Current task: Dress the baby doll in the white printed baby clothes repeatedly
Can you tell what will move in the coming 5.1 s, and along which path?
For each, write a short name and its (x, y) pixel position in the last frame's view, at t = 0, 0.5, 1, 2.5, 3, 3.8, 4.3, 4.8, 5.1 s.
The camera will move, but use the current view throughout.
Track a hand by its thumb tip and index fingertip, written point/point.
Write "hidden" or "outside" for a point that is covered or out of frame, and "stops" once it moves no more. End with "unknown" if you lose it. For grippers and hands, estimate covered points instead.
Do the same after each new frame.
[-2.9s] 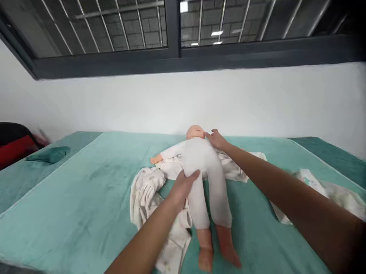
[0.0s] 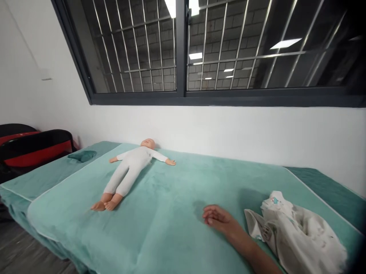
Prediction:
white baby shirt with teal print: (306, 240) (306, 240) (303, 247) (209, 203) (207, 226) (200, 224) (171, 216) (189, 196) (192, 184)
right hand: (209, 218)/(204, 212) (208, 222)/(205, 221) (298, 242)/(307, 227) (242, 172)/(241, 174) (264, 207)/(264, 202) (172, 236)/(171, 240) (186, 183)/(180, 172) (227, 175)/(218, 172) (241, 176)/(234, 176)

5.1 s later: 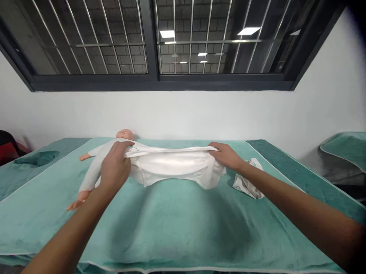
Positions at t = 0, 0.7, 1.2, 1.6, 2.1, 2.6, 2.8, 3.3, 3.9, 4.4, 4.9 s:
baby doll: (102, 158) (102, 158) (102, 158) (102, 158) (102, 158) (112, 156) (110, 155) (155, 154) (178, 164) (178, 170) (180, 167)
white baby shirt with teal print: (173, 165) (180, 173) (180, 169) (182, 171) (182, 171) (182, 171) (182, 171) (182, 171) (182, 171) (182, 171) (162, 177)
left hand: (126, 157)/(134, 144) (170, 164)/(171, 163) (170, 159)/(170, 156) (163, 184)/(166, 181) (94, 168)/(92, 164) (103, 154)/(111, 159) (104, 153)/(112, 155) (149, 153)/(152, 149) (168, 164)/(168, 162) (167, 167)/(170, 162) (155, 158)/(156, 160)
right hand: (212, 151)/(207, 152) (186, 162)/(189, 160) (191, 159)/(188, 152) (193, 188)/(189, 179) (152, 163)/(151, 158) (121, 140)/(127, 141) (119, 139)/(124, 139) (159, 129)/(162, 127) (177, 143)/(181, 135) (157, 159)/(158, 156) (156, 153)/(159, 151)

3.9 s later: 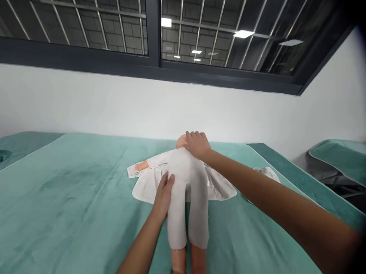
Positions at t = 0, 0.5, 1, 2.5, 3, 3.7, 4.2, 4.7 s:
baby doll: (188, 175) (188, 183) (190, 178) (195, 175) (192, 170) (195, 175) (198, 174) (192, 173)
white baby shirt with teal print: (213, 184) (213, 184) (164, 186) (167, 181) (168, 176) (184, 178) (209, 180) (209, 181)
left hand: (174, 175)/(171, 170) (174, 179)/(176, 170) (154, 165)/(155, 167) (162, 164)/(163, 166) (169, 149)/(168, 153) (192, 156)/(192, 158) (202, 153)/(201, 150) (205, 155)/(208, 151)
right hand: (183, 146)/(186, 136) (156, 166)/(157, 161) (157, 159)/(159, 156) (207, 155)/(206, 158) (200, 158)/(205, 152) (197, 160)/(197, 152) (227, 153)/(225, 154) (226, 156)/(223, 159)

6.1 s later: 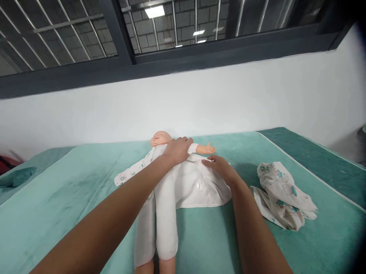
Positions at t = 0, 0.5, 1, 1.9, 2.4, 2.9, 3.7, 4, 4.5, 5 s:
baby doll: (166, 186) (167, 187) (162, 192) (163, 192) (167, 175) (167, 170) stops
white baby shirt with teal print: (194, 184) (197, 179) (172, 167) (168, 175) (171, 161) (172, 157) stops
white baby pants with teal print: (283, 196) (283, 196) (283, 196) (283, 196) (283, 196) (275, 187) (171, 228) (168, 229) outside outside
left hand: (187, 151)/(189, 148) (189, 157)/(190, 149) (164, 146)/(168, 147) (144, 174)/(148, 172) (151, 165)/(153, 159) (148, 205)/(153, 191) outside/(139, 229) (146, 253)/(146, 240) outside/(71, 260) unknown
right hand: (204, 159)/(207, 163) (209, 146)/(202, 147) (173, 190)/(164, 178) (188, 166)/(195, 177) (186, 162)/(183, 156) (258, 211)/(272, 199) outside (188, 267)/outside outside/(55, 246) unknown

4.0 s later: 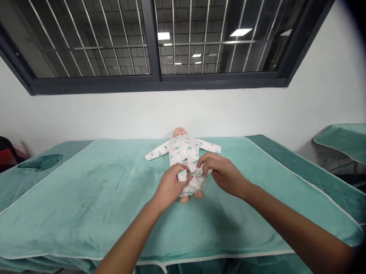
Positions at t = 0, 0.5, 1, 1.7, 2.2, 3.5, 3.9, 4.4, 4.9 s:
white baby pants with teal print: (192, 180) (188, 183) (158, 175) (184, 177) (186, 176) (182, 194) (195, 209) (191, 191) (187, 177)
left hand: (190, 175)/(188, 172) (185, 148)/(184, 147) (157, 134)/(158, 131) (183, 157)/(182, 148) (191, 157)/(190, 156) (186, 175)/(188, 168) (200, 188)/(198, 189) (197, 169)/(196, 165) (189, 152)/(188, 152)
right hand: (214, 170)/(207, 177) (181, 158)/(175, 146) (176, 153)/(179, 156) (185, 136)/(188, 142) (186, 140)/(182, 146) (198, 170)/(191, 170) (203, 186)/(199, 189) (205, 165)/(203, 167) (202, 154)/(201, 152)

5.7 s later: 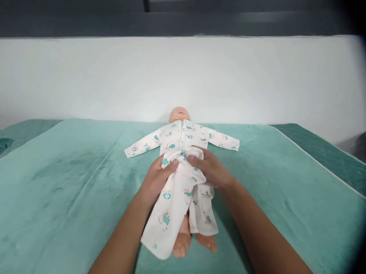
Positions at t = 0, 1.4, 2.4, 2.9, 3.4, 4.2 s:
white baby pants with teal print: (182, 194) (185, 196) (193, 265) (188, 269) (187, 264) (185, 260)
left hand: (180, 162)/(182, 155) (182, 171)/(186, 167) unknown
right hand: (186, 161)/(183, 158) (188, 164)/(180, 158) (184, 248)/(185, 217) (180, 245)/(192, 224) (175, 246)/(190, 221) (190, 257)/(183, 225)

